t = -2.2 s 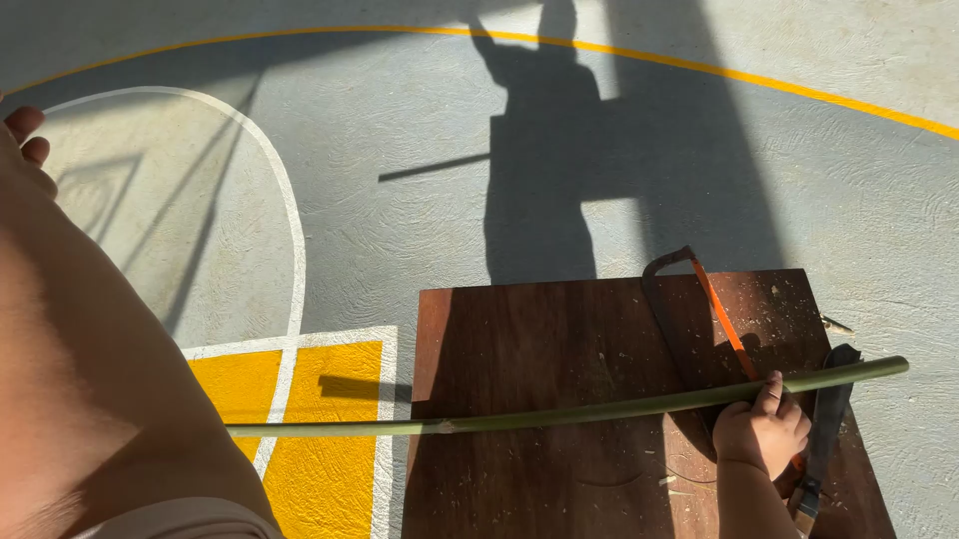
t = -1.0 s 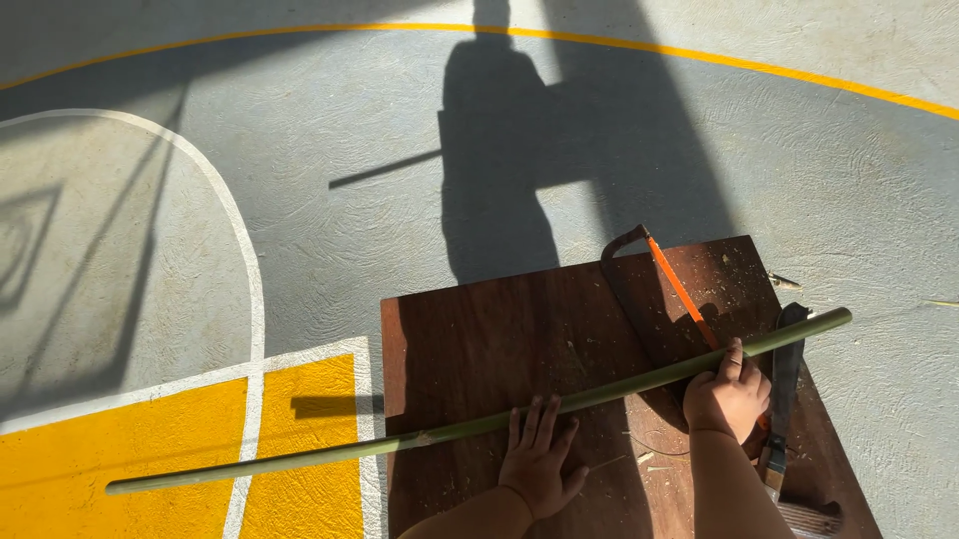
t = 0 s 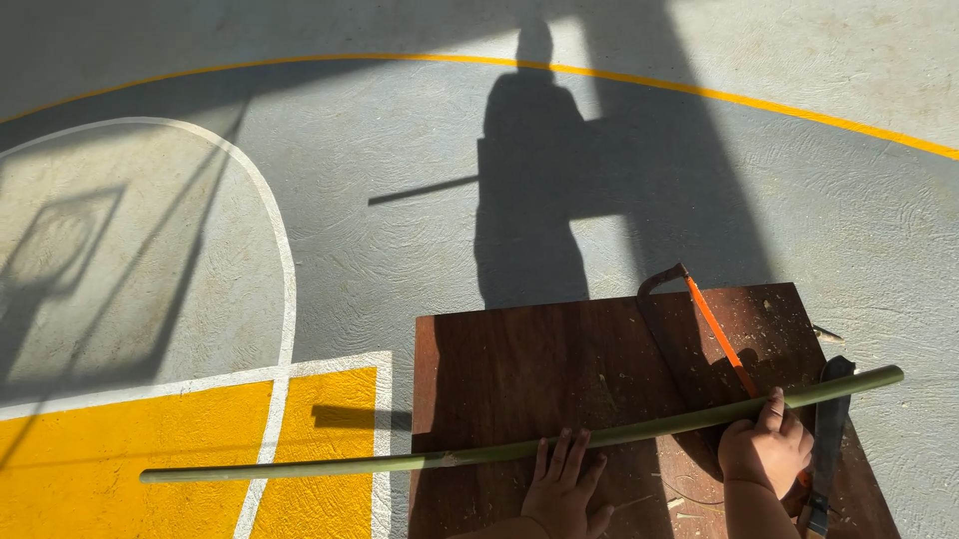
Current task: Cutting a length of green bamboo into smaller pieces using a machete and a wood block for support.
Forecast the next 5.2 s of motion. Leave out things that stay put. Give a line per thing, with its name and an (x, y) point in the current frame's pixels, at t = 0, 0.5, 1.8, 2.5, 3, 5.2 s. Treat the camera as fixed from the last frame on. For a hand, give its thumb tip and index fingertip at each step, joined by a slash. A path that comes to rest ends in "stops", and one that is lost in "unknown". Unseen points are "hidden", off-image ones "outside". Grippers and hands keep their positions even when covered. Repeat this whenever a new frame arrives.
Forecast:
left hand: (611, 508)/(599, 460) (610, 509)/(600, 460) (609, 509)/(598, 462) (606, 517)/(596, 467) (599, 529)/(588, 475) (628, 530)/(617, 475)
right hand: (751, 418)/(773, 390) (749, 423)/(774, 397) (750, 427)/(776, 396) (744, 431)/(774, 397) (731, 437)/(765, 400) (802, 469)/(751, 435)

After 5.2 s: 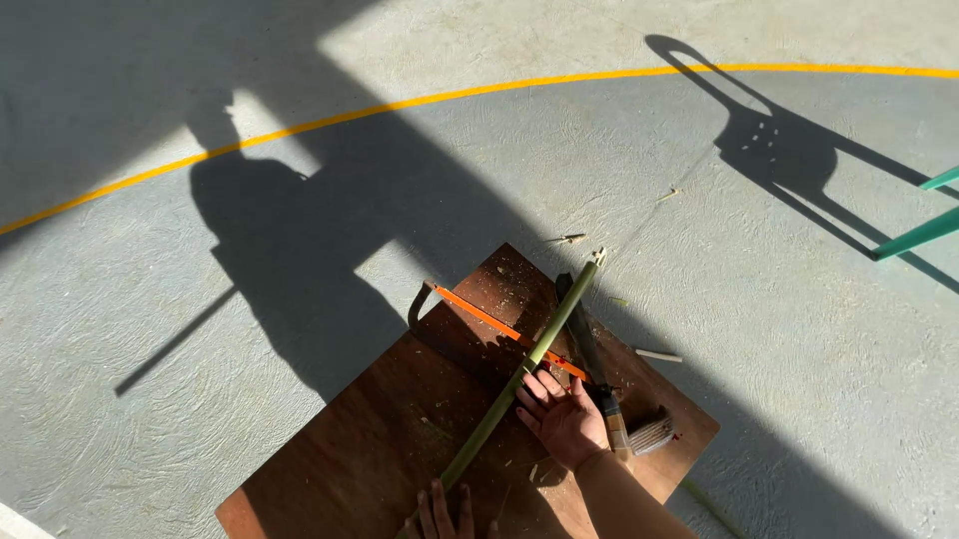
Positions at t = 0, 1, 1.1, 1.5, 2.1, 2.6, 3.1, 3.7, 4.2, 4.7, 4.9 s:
left hand: (498, 523)/(466, 487) (477, 532)/(449, 492) stops
right hand: (578, 381)/(539, 377) (567, 385)/(532, 383) (566, 385)/(532, 386) (565, 393)/(530, 409) (564, 400)/(532, 412) (562, 400)/(531, 412) (563, 400)/(531, 412) (567, 394)/(542, 405) (546, 390)/(536, 392) stops

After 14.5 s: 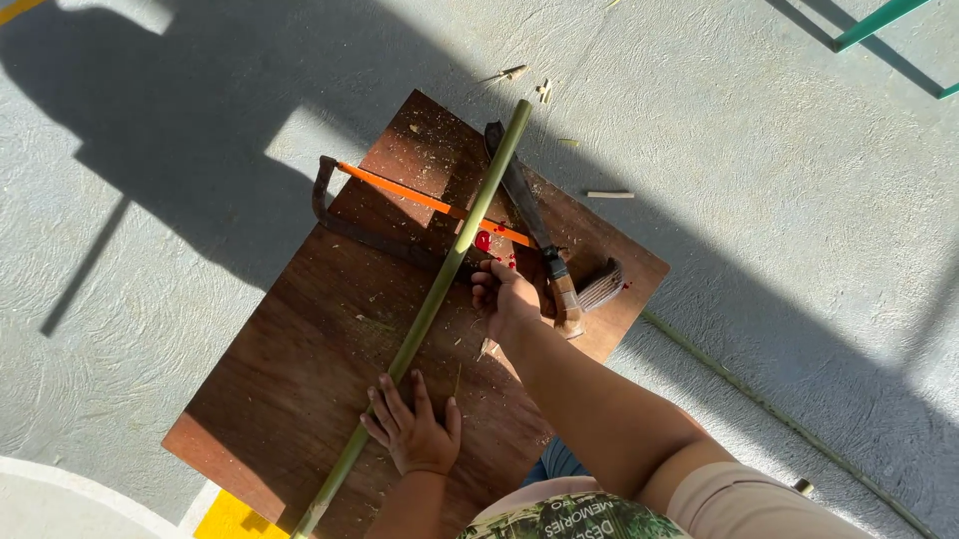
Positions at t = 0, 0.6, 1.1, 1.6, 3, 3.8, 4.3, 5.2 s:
machete with dark blade: (536, 225) (536, 225) (536, 225) (536, 225) (540, 225) (552, 205) (508, 264) (523, 221)
right hand: (495, 262)/(486, 267) (495, 264)/(486, 269) (487, 265)/(480, 270) (496, 308)/(500, 302) (546, 294)/(550, 289) (573, 300)/(577, 294) (560, 334)/(565, 333) (558, 303)/(557, 301)

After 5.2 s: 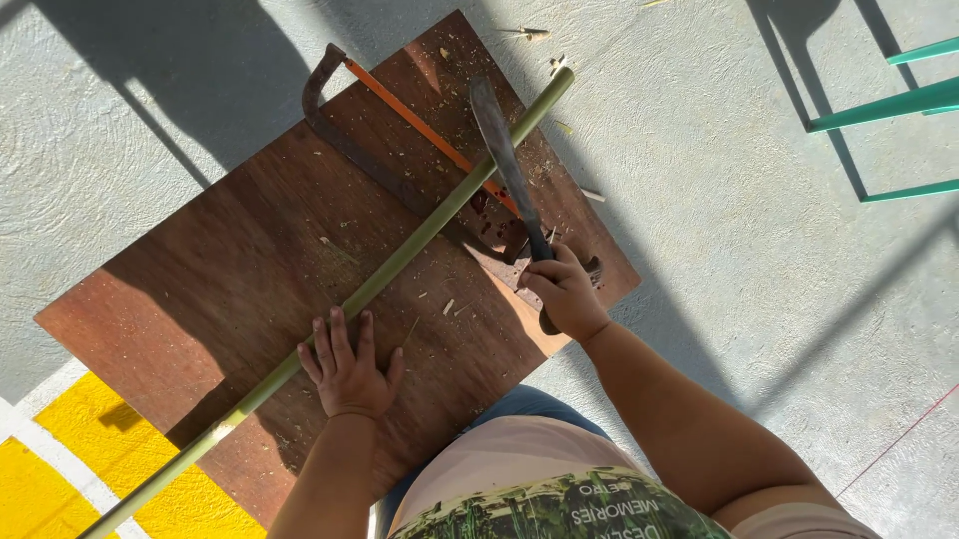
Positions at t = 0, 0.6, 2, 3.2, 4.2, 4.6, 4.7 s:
machete with dark blade: (517, 186) (526, 191) (547, 183) (516, 199) (506, 190) (484, 222) (505, 218)
right hand: (527, 278)/(525, 276) (560, 261)/(553, 274) (552, 282)/(554, 276) (542, 296)/(547, 295) (539, 293)/(544, 292) (529, 308)/(533, 303) (533, 302)/(535, 296)

